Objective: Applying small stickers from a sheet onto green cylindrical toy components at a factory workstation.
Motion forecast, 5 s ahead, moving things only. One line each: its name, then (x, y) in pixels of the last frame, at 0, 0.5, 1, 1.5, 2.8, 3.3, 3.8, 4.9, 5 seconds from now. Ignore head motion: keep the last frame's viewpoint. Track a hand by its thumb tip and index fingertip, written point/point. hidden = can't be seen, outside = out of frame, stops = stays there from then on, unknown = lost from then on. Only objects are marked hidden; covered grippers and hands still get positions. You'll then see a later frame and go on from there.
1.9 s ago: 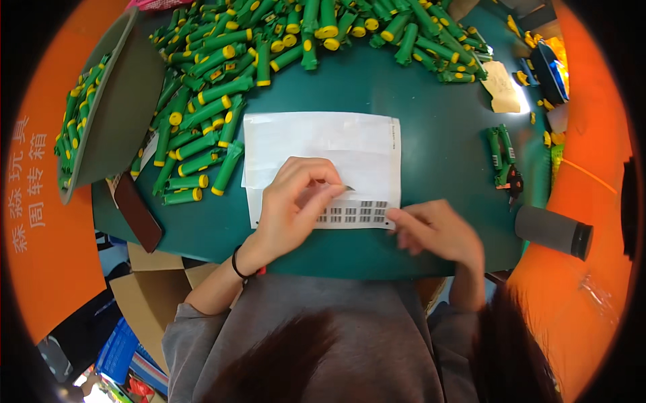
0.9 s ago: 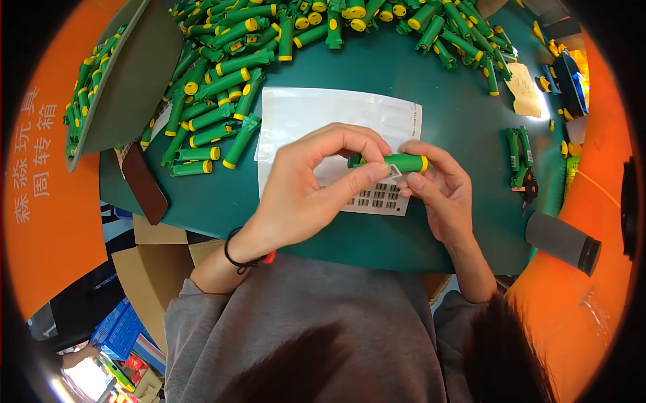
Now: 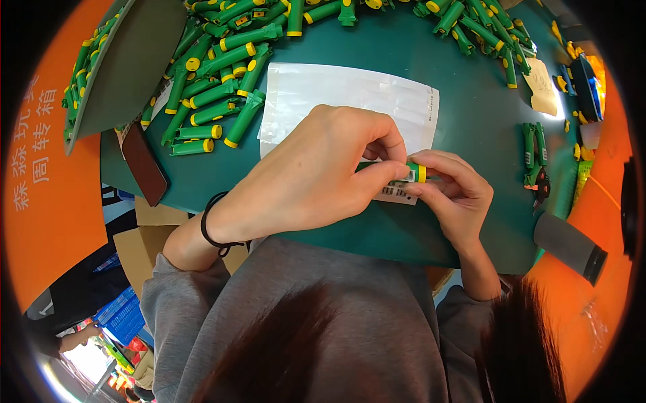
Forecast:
green tube with yellow cap: (394, 171) (394, 173) (94, 33) hidden hidden hidden hidden hidden hidden
green tube with yellow cap: hidden hidden hidden hidden (427, 131) (403, 157) (404, 164) (394, 155) (382, 144)
small barcode sticker: hidden hidden hidden hidden (401, 154) (424, 164) (425, 168) hidden hidden
left hand: (393, 171)/(391, 164) (405, 173)/(396, 164) (91, 36)/(104, 46) (366, 174)/(380, 153) (388, 153)/(385, 140) (404, 159)/(406, 149) (408, 160)/(407, 151) (413, 149)/(411, 156) (393, 130)/(395, 138)
right hand: (409, 191)/(415, 158) (411, 190)/(418, 159) (430, 188)/(446, 183) (402, 173)/(393, 161) (433, 147)/(436, 120) (415, 179)/(427, 146) (417, 185)/(427, 150) (412, 177)/(429, 136) (417, 173)/(436, 135)

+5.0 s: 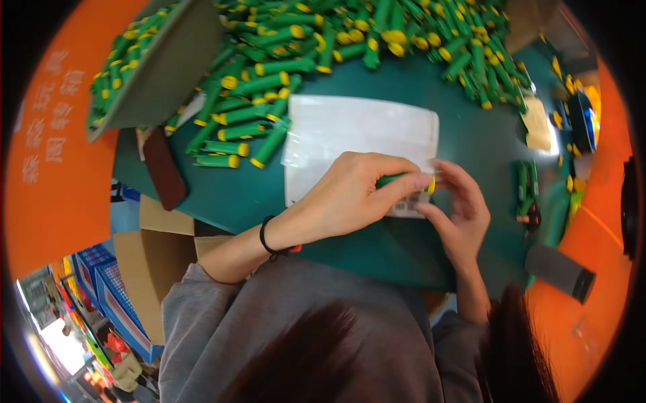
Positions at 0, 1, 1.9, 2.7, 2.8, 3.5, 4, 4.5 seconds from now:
white barcode sticker sheet: (360, 154) (376, 160) (377, 152) stops
green tube with yellow cap: (480, 92) (480, 92) (480, 92) (440, 179) (430, 188) (431, 198) (425, 199) (162, 2)
small barcode sticker: hidden hidden (422, 182) (438, 191) (441, 200) (441, 206) (432, 205) hidden
left hand: (413, 172)/(412, 178) (412, 198)/(426, 187) (406, 186)/(410, 177) (416, 186)/(419, 178) (422, 195)/(424, 189) (426, 200)/(426, 194) (434, 191)/(427, 194) (154, 10)/(158, 11)
right hand: (426, 209)/(445, 177) (432, 209)/(424, 195) (463, 170)/(456, 169) (447, 200)/(460, 178) (441, 208)/(453, 181) unknown

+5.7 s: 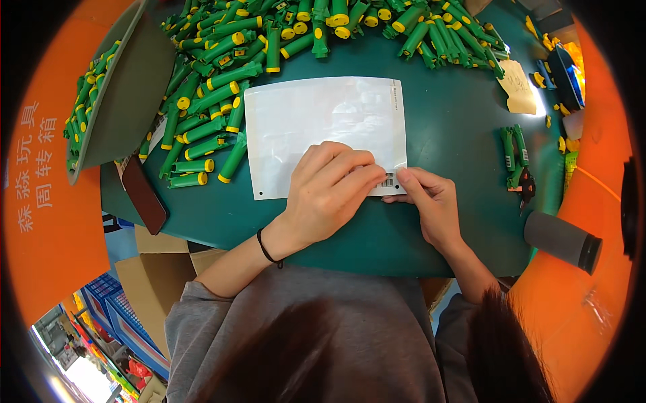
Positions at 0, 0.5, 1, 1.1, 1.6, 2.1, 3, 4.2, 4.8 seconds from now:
white barcode sticker sheet: (326, 138) (326, 136) (326, 136) (326, 136) (326, 136) (326, 136) (342, 138) (327, 130) (327, 132)
green tube with yellow cap: (439, 43) (441, 42) (414, 118) (389, 149) (372, 168) (379, 178) (217, 95) hidden hidden
small barcode sticker: (388, 179) (367, 152) (352, 104) (368, 106) (392, 174) (400, 180) hidden hidden hidden
left hand: (370, 179)/(376, 170) (356, 154)/(353, 147) (363, 160)/(343, 113) (380, 178)/(352, 109) (369, 169)/(366, 157) (385, 177)/(385, 171) (254, 77)/(257, 84) (372, 178)/(376, 167) (369, 180)/(374, 170)
right hand: (402, 172)/(387, 170) (438, 40)/(451, 41) (436, 134)/(429, 106) (415, 169)/(413, 139) (399, 188)/(402, 155) (399, 194)/(404, 156) (420, 174)/(428, 161) (408, 170)/(392, 168) (409, 169)/(390, 169)

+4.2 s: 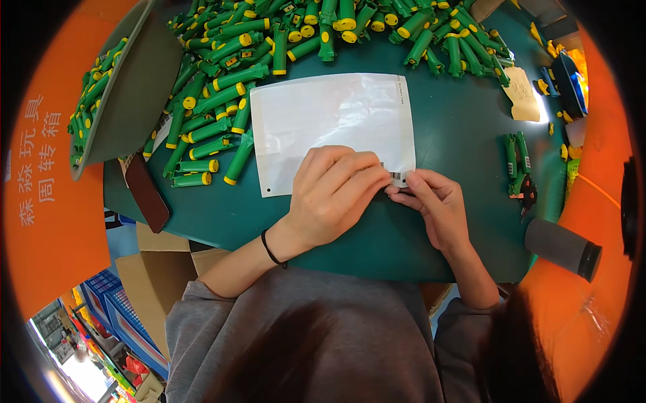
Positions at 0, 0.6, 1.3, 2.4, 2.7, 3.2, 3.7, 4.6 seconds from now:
green tube with yellow cap: (434, 61) (434, 61) (434, 61) (442, 62) (451, 97) (394, 160) (389, 171) (384, 180)
small barcode sticker: (396, 176) (395, 179) (392, 181) (363, 154) (361, 147) (365, 112) (402, 184) (405, 182)
left hand: (377, 183)/(382, 171) (374, 185)/(379, 175) (372, 183)/(380, 174) (352, 156)/(351, 150) (349, 154)/(348, 145) (385, 175)/(350, 119) (384, 182)/(381, 173) (393, 180)/(391, 170)
right hand: (413, 175)/(396, 173) (413, 174)/(395, 174) (410, 176)/(393, 175) (435, 61)/(451, 52) (450, 105)/(446, 103) (402, 177)/(404, 144) (405, 190)/(408, 157) (400, 197)/(403, 161)

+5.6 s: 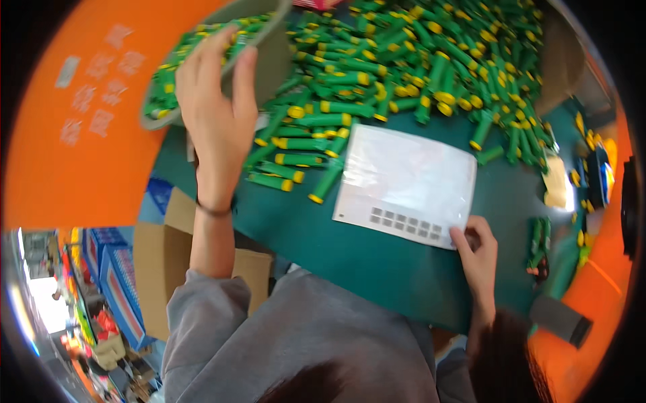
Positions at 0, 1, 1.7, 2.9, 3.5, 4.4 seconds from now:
white barcode sticker sheet: (407, 185) (405, 189) (394, 202) stops
green tube without cap: (490, 155) (490, 155) (492, 205) (473, 228) (470, 230) (530, 228)
small barcode sticker: hidden (441, 236) (466, 226) (489, 235) (511, 237) (529, 239)
left hand: (247, 61)/(244, 45) (426, 238)/(429, 233) (446, 223)/(448, 212) (476, 231)/(474, 224) (471, 239)/(469, 222) (395, 223)/(402, 205)
right hand: (452, 229)/(456, 226) (447, 224)/(437, 232) (487, 218)/(500, 198) (475, 244)/(485, 218) (470, 247)/(482, 224) (515, 241)/(534, 233)

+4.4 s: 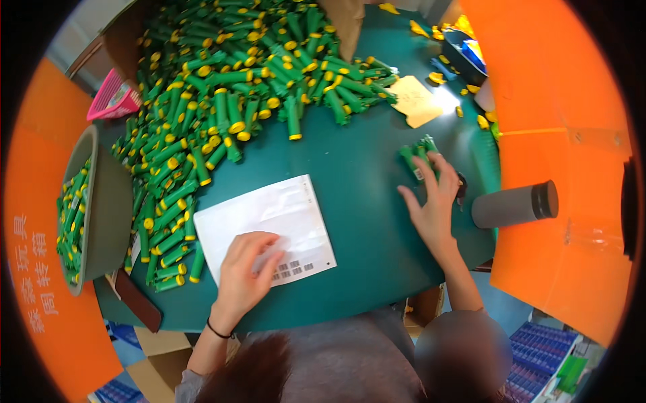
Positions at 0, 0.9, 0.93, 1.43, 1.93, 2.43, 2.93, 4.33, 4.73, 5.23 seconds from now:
green tube with yellow cap: (293, 118) (293, 118) (293, 118) (293, 118) (302, 181) (284, 243) (285, 251) stops
small barcode sticker: hidden (309, 254) (308, 253) (294, 231) (291, 236) (308, 238) (310, 246) (309, 243) (310, 245) (314, 243)
left hand: (275, 253)/(268, 236) (301, 264)/(298, 251) (300, 263)/(297, 252) (287, 238)/(284, 234) (281, 239)/(274, 235) (297, 242)/(293, 236) (299, 248)/(295, 244) (296, 244)/(295, 239) (299, 246)/(297, 241) (302, 244)/(297, 237)
right hand: (410, 184)/(421, 164) (326, 246)/(316, 250) (326, 246)/(316, 251) (315, 157)/(330, 152) (331, 181)/(327, 165) (328, 245)/(321, 217) (326, 253)/(320, 225) (324, 252)/(314, 222) (324, 252)/(314, 226) (325, 255)/(316, 228)

